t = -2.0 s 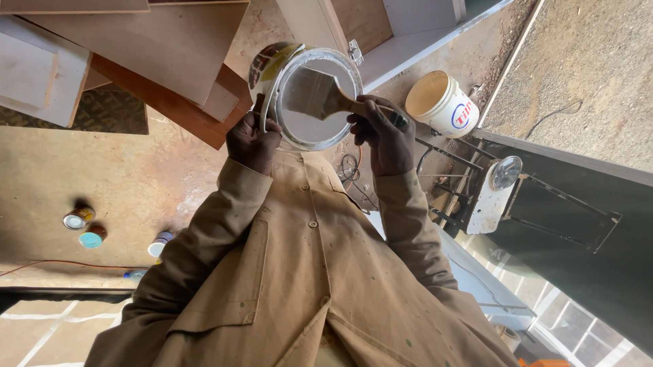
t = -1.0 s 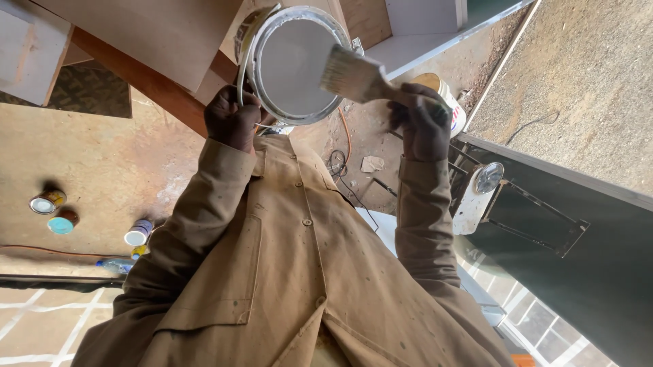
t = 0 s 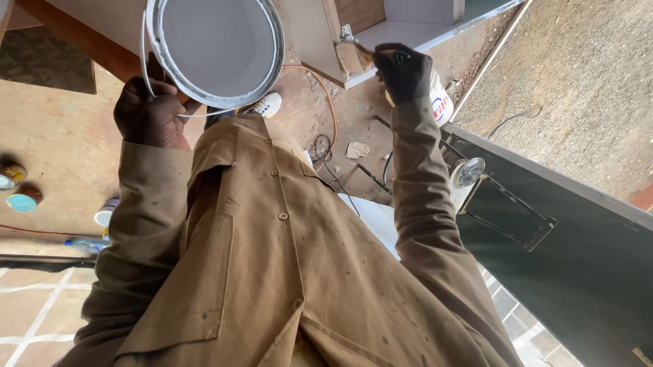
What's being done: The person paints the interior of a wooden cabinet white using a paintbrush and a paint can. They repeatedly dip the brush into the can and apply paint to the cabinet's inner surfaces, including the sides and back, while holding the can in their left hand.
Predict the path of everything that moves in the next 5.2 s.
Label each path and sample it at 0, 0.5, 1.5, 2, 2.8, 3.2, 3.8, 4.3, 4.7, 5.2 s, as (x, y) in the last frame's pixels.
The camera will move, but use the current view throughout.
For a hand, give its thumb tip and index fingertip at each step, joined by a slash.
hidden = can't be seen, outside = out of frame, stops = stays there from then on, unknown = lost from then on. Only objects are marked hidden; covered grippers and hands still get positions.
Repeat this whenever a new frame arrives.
open paint can with white handle: (215, 43) (214, 43) (213, 43) (217, 50) (214, 54) (203, 46) (189, 9) (183, 2) outside outside
wooden-handled paintbrush: (365, 55) (366, 82) (361, 56) (360, 68) (360, 68) (355, 46) (350, 40) (350, 35) outside outside
left hand: (181, 109)/(169, 97) (180, 112)/(169, 99) (177, 112)/(163, 97) (181, 115)/(169, 103) (176, 123)/(164, 111) (167, 116)/(155, 105) (149, 76)/(138, 70) (143, 67)/(132, 61) (138, 68)/(130, 56) (140, 55)/(130, 43)
right hand: (375, 50)/(375, 50) (373, 73)/(374, 77) (371, 63)/(372, 59) (365, 63)/(366, 67) (370, 73)/(370, 74) (353, 35)/(358, 44) (349, 27)/(355, 36) (358, 28)/(361, 38) outside (360, 2)/(360, 1)

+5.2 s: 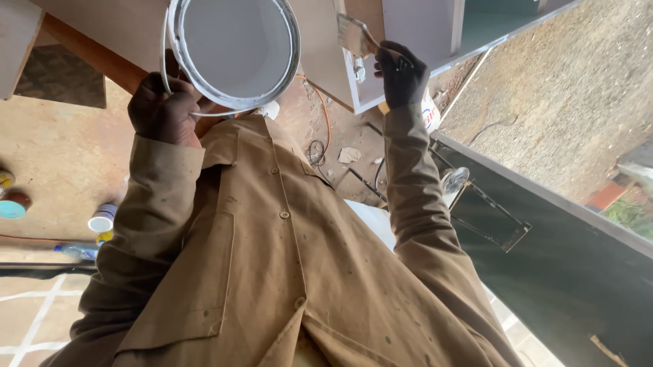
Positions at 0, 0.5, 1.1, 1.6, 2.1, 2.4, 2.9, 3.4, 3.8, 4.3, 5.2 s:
open paint can with white handle: (235, 45) (243, 48) (244, 57) (239, 52) (234, 53) (230, 45) (221, 44) (251, 39) (277, 40) (281, 37) (290, 42)
wooden-handled paintbrush: (369, 44) (380, 48) (365, 51) (373, 80) (358, 4) (371, 54) outside (346, 24) (284, 32) (296, 45) (311, 44)
left hand: (192, 100)/(186, 91) (195, 92)/(189, 99) (203, 102)/(199, 103) (198, 95)/(195, 99) (196, 100)/(184, 106) (189, 102)/(187, 94) (175, 91)/(177, 87) (188, 57)/(191, 81) (231, 83)/(214, 38) (235, 77)/(240, 77) (238, 98)/(243, 85)
right hand: (381, 50)/(379, 47) (393, 53)/(392, 52) (374, 38)/(372, 42) (383, 69)/(385, 74) (371, 8)/(368, 4) (382, 38)/(381, 45) (370, 2)/(367, 0) (382, 25)/(382, 12) (277, 23)/(286, 49) (310, 52)/(306, 40) (354, 50)/(338, 46)

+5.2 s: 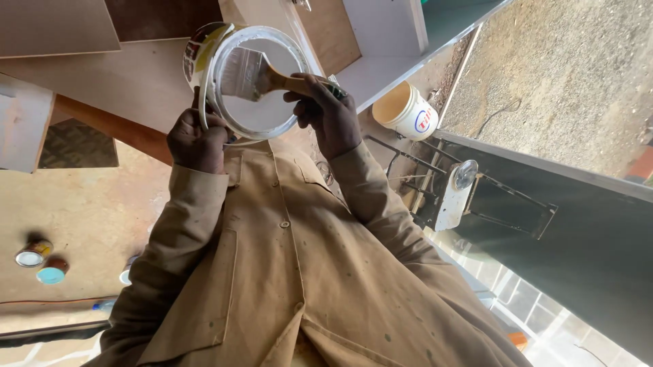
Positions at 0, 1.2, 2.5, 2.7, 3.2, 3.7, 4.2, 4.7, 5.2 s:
open paint can with white handle: (255, 81) (276, 83) (236, 62) (211, 69) (186, 72) (181, 69) (176, 76) (180, 81) (174, 78)
wooden-handled paintbrush: (268, 79) (304, 87) (359, 43) (339, 43) outside outside (326, 59) (325, 61) outside
left hand: (219, 137)/(220, 126) (234, 136)/(232, 125) (220, 127)/(206, 124) (200, 125)/(183, 128) (183, 139)/(171, 135) (180, 131)/(166, 136) (176, 136)/(165, 138) (182, 146)/(170, 143) (173, 140)/(161, 145)
right hand: (306, 76)/(294, 75) (345, 96)/(335, 87) (388, 32)/(380, 39) (352, 32)/(354, 33) outside outside (328, 43)/(334, 47) (330, 55)/(334, 57) outside

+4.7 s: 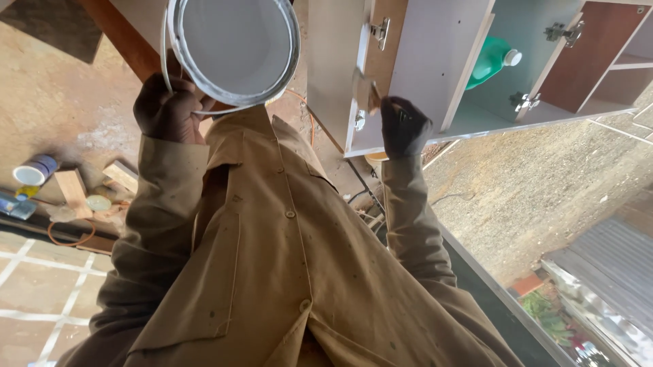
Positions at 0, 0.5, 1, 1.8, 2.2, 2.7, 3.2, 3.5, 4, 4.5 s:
open paint can with white handle: (235, 41) (234, 38) (228, 29) (239, 32) (236, 39) stops
wooden-handled paintbrush: (373, 97) (386, 8) (397, 7) (380, 41) (386, 8) outside outside outside outside (393, 17)
left hand: (200, 105)/(189, 96) (197, 98)/(181, 97) (190, 93)/(177, 91) (198, 93)/(187, 88) (196, 99)/(185, 93) (193, 103)/(183, 97) stops
right hand: (381, 95)/(383, 98) (400, 5)/(402, 8) (408, 13)/(407, 10) (398, 23)/(394, 28) (400, 9)/(396, 10) outside outside/(412, 0) outside outside (403, 16)/(401, 12)

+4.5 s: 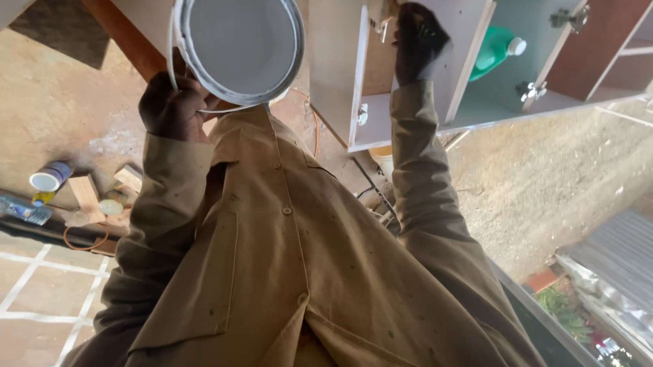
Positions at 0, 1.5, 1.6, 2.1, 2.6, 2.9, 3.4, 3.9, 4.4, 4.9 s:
open paint can with white handle: (239, 41) (271, 106) (264, 110) (230, 128) (233, 135) (240, 135) (246, 135) (252, 139) (247, 131) (249, 133)
wooden-handled paintbrush: (394, 12) (381, 92) (370, 114) (377, 113) (369, 139) (366, 146) (371, 161) (358, 157) (338, 172) (365, 161)
left hand: (203, 99)/(189, 98) (228, 154)/(222, 145) (221, 157)/(214, 150) (188, 173)/(180, 168) (191, 180)/(181, 172) (195, 176)/(191, 169) (195, 180)/(193, 169) (204, 179)/(203, 163) (194, 171)/(194, 157) (192, 176)/(192, 162)
right hand: (404, 11)/(402, 7) (387, 106)/(390, 101) (377, 125)/(376, 125) (379, 125)/(383, 119) (378, 148)/(376, 145) (374, 158)/(376, 154) (378, 169)/(384, 167) (360, 172)/(367, 170) (343, 181)/(344, 180) (370, 178)/(371, 174)

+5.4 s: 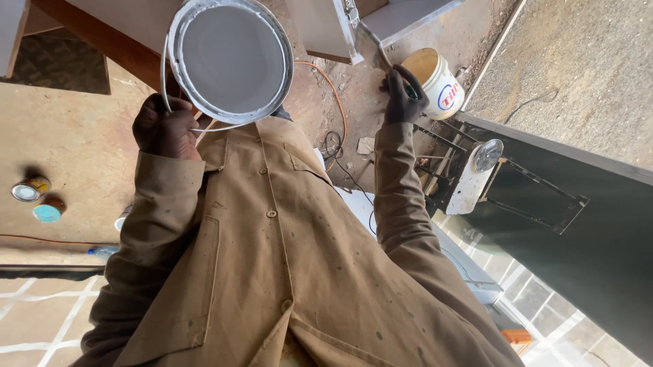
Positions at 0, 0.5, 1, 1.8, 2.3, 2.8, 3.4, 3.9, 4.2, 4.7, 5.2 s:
open paint can with white handle: (231, 61) (230, 56) (234, 57) (264, 89) (397, 71) (496, 77) (594, 31) outside outside outside outside
wooden-handled paintbrush: (381, 56) (378, 61) (385, 50) (408, 47) (466, 114) (554, 119) outside outside outside outside outside
left hand: (192, 123)/(184, 109) (191, 121)/(183, 106) (195, 124)/(185, 110) (219, 150)/(214, 141) (357, 130)/(352, 115) (447, 110)/(449, 96) (549, 47)/(554, 38) (577, 19)/(585, 11) (570, 26)/(572, 18) (554, 42)/(557, 41) (537, 43)/(534, 41)
right hand: (391, 70)/(396, 65) (389, 72)/(392, 66) (394, 62)/(397, 56) (420, 54)/(408, 56) (476, 122)/(474, 122) (564, 133)/(558, 133) outside outside outside outside outside

